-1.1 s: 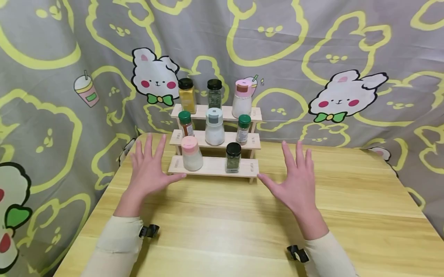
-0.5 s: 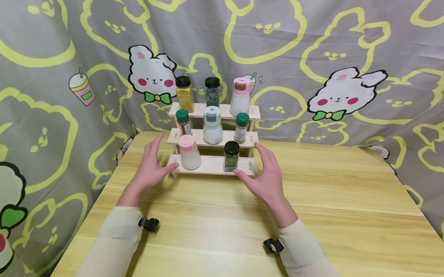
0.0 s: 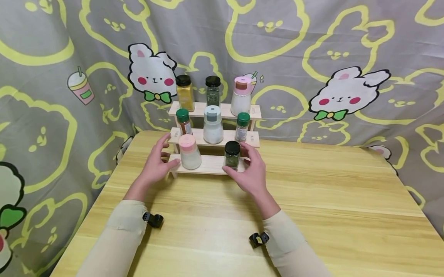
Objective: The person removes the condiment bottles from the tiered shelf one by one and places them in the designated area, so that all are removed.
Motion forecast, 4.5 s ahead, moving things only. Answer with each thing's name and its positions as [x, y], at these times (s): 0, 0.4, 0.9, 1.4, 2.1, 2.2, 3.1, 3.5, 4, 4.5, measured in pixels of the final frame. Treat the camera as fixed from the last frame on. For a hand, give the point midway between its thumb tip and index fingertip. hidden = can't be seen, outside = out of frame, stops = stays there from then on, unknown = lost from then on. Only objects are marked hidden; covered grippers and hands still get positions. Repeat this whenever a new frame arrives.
black-capped glass jar of green herbs: [232, 155] [232, 155] [232, 155] [236, 156] [248, 156] [253, 156] [278, 150] [279, 146] [281, 140] [281, 138]
right hand: [232, 155] [230, 156] [230, 155] [233, 156] [247, 156] [251, 157] [276, 150] [279, 145] [281, 140] [281, 138]

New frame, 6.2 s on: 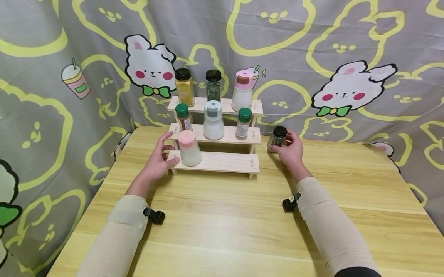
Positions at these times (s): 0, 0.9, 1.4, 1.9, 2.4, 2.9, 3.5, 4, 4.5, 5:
right hand: [278, 138] [281, 140] [284, 142] [284, 146] [279, 152] [272, 158] [257, 158] [244, 159] [231, 158] [218, 156]

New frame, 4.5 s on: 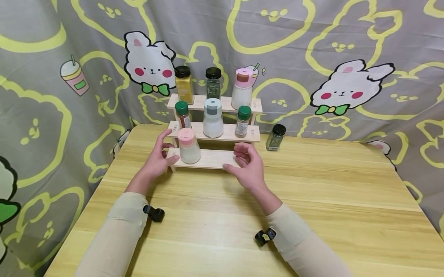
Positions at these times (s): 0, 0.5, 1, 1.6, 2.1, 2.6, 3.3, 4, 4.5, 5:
glass shaker with plain pink lid: [189, 146] [189, 146] [189, 146] [189, 146] [189, 146] [189, 145] [189, 145] [190, 146] [198, 149] [205, 149]
right hand: [230, 156] [218, 154] [206, 153] [197, 150] [190, 149] [188, 147] [187, 147] [188, 148] [197, 150] [204, 152]

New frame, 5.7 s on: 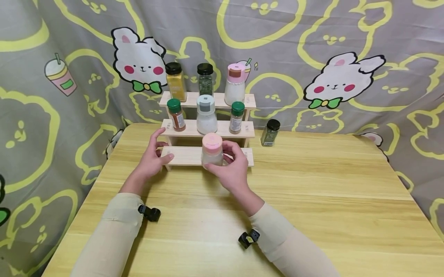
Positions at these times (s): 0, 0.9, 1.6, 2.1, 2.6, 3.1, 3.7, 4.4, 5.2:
glass shaker with plain pink lid: [212, 151] [237, 156] [254, 161] [269, 159] [281, 159] [291, 156] [298, 151] [300, 145] [301, 139]
right hand: [212, 153] [237, 158] [255, 163] [270, 162] [283, 162] [292, 158] [299, 153] [301, 147] [302, 140]

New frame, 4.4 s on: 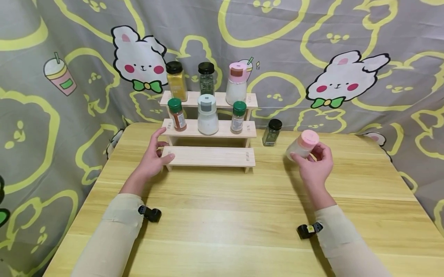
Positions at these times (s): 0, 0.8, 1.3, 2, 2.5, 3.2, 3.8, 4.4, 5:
glass shaker with plain pink lid: [302, 145] [303, 138] [302, 134] stops
right hand: [304, 147] [304, 140] [302, 136] [300, 134] [300, 134] [300, 135] [300, 135] [301, 137] [303, 141]

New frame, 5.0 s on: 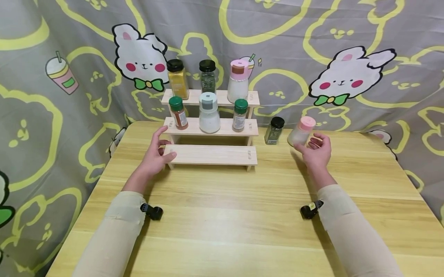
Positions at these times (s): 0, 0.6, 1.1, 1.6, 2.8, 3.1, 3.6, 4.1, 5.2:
right hand: [306, 139] [307, 140] [300, 139] [288, 137] [258, 121] [253, 119] [244, 115] stops

